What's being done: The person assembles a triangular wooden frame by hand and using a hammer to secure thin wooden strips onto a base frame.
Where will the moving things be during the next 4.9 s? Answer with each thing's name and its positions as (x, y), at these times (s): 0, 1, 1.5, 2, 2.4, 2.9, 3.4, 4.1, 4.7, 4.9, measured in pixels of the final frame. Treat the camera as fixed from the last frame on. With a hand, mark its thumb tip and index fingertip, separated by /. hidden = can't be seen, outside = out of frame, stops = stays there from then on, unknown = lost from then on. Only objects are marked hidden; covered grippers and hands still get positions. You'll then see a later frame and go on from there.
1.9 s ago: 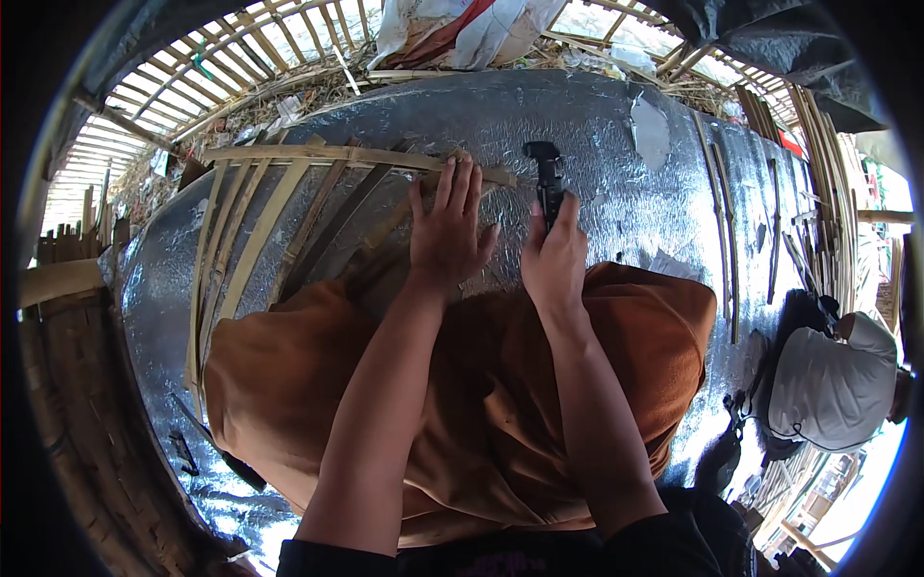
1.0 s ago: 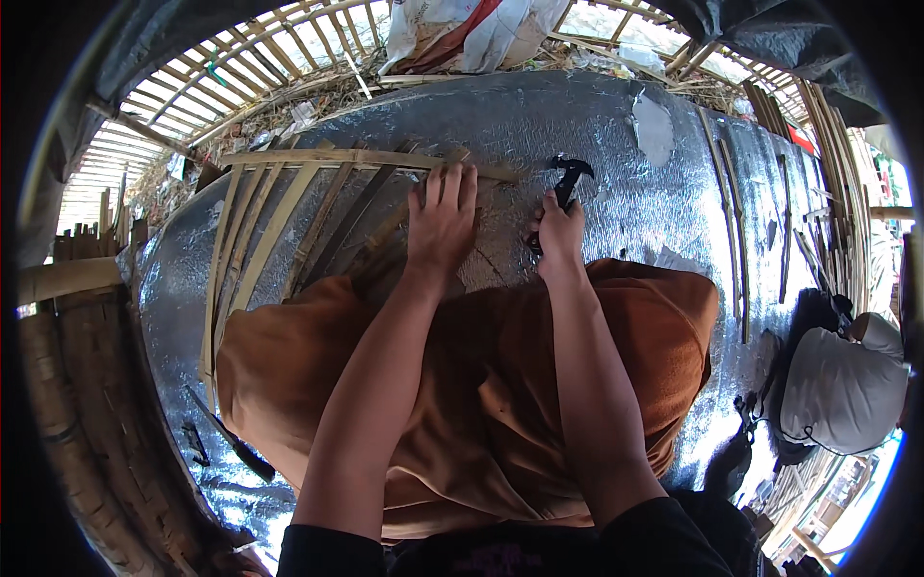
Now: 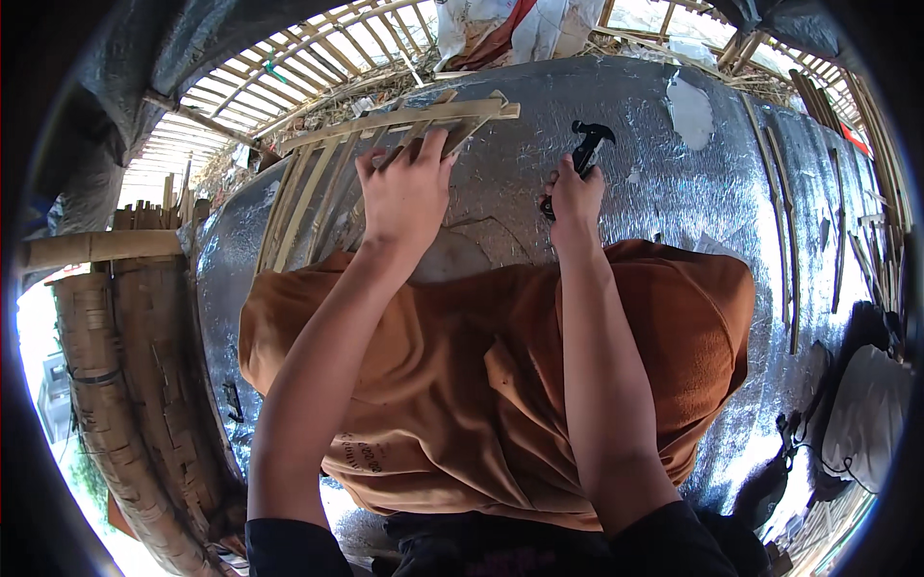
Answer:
black claw hammer: (580, 159) (578, 159) (575, 170) (582, 173) (574, 175) (575, 175) (574, 172) (546, 166) stops
triangular bamboo slat frame: (351, 173) (302, 143) (294, 201) (316, 218) stops
left hand: (446, 160)/(441, 135) (312, 162)/(308, 146) (378, 200)/(370, 179) (429, 225)/(422, 203) (428, 229)/(421, 208) (434, 226)/(425, 209) (435, 226)/(425, 208) (451, 231)/(433, 208) (445, 218)/(430, 203) (369, 180)/(365, 166)
right hand: (563, 155)/(566, 166) (559, 153)/(562, 165) (560, 164)/(563, 174) (561, 166)/(568, 178) (557, 165)/(562, 178) (557, 165)/(562, 176) (557, 164)/(560, 176) (529, 168)/(537, 180) (527, 171)/(535, 180) (523, 171)/(530, 182)

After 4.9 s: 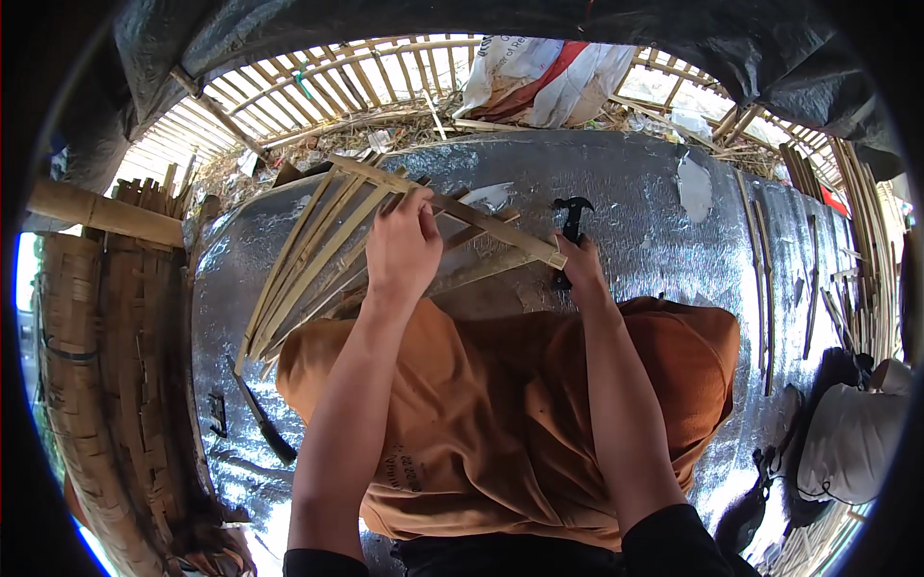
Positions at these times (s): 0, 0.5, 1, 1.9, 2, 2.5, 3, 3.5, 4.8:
black claw hammer: (570, 228) (571, 229) (493, 241) (480, 248) stops
right hand: (555, 230)/(559, 240) (555, 231)/(560, 240) (501, 231)/(485, 234) (493, 239)/(463, 246) (492, 240)/(460, 248) (491, 242)/(458, 254) stops

